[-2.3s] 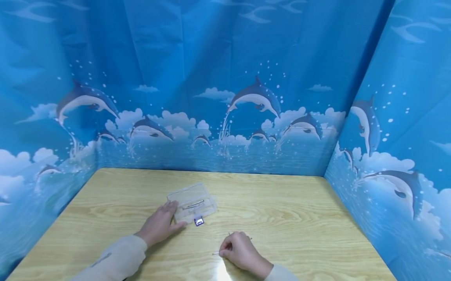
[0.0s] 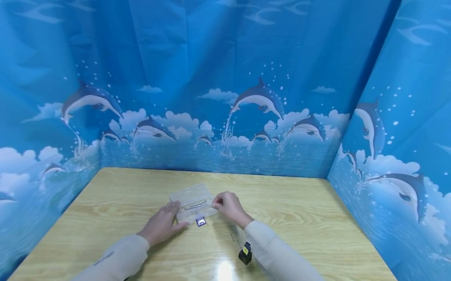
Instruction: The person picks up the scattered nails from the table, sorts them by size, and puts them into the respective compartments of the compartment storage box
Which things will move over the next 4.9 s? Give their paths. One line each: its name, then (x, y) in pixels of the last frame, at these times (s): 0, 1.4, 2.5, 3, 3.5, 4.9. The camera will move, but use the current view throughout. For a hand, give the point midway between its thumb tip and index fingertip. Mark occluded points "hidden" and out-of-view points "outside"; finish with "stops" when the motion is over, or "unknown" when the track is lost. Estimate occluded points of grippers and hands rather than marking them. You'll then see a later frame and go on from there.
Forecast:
right hand: (211, 206) (210, 207) (233, 231) (241, 247) stops

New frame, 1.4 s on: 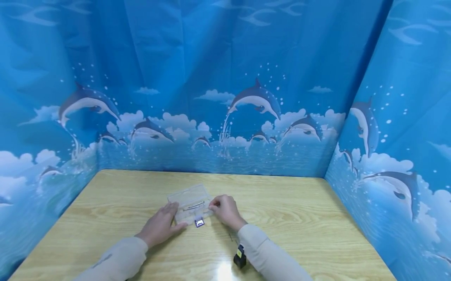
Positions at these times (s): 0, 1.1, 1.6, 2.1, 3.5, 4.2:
small metal nail: hidden (237, 243) (237, 243) (238, 243) (235, 243) (236, 232)
right hand: (208, 208) (231, 231) (239, 247) (237, 249) (239, 249) (236, 234)

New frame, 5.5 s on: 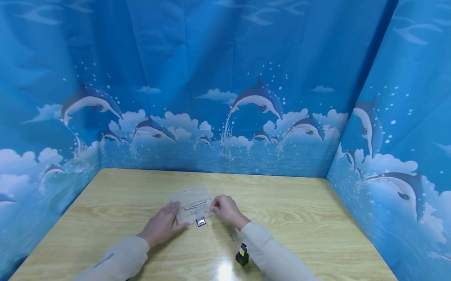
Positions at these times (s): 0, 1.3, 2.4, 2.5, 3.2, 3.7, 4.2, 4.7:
right hand: (210, 209) (209, 209) (230, 232) (233, 236) (233, 240) stops

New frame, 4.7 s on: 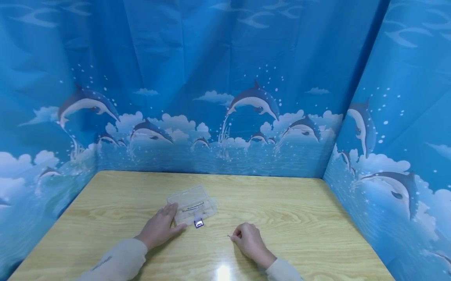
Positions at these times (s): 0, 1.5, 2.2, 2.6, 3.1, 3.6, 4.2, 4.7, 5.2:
small metal nail: (230, 237) (208, 209) (207, 211) (208, 211) hidden hidden hidden hidden hidden
right hand: (231, 240) (209, 210) (208, 210) (209, 210) (223, 212) (237, 220) (247, 231) (251, 240) (250, 242)

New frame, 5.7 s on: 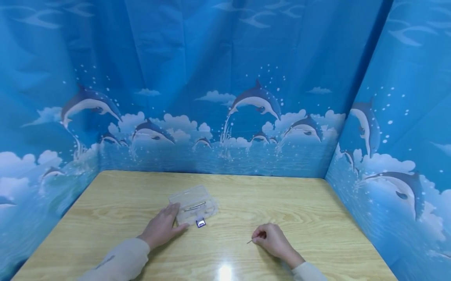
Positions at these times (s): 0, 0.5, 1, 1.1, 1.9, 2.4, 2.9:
small metal nail: (250, 241) (249, 243) (249, 243) (247, 242) (219, 214) (213, 208) hidden
right hand: (251, 241) (251, 242) (250, 241) (249, 240) (220, 212) (213, 206) unknown

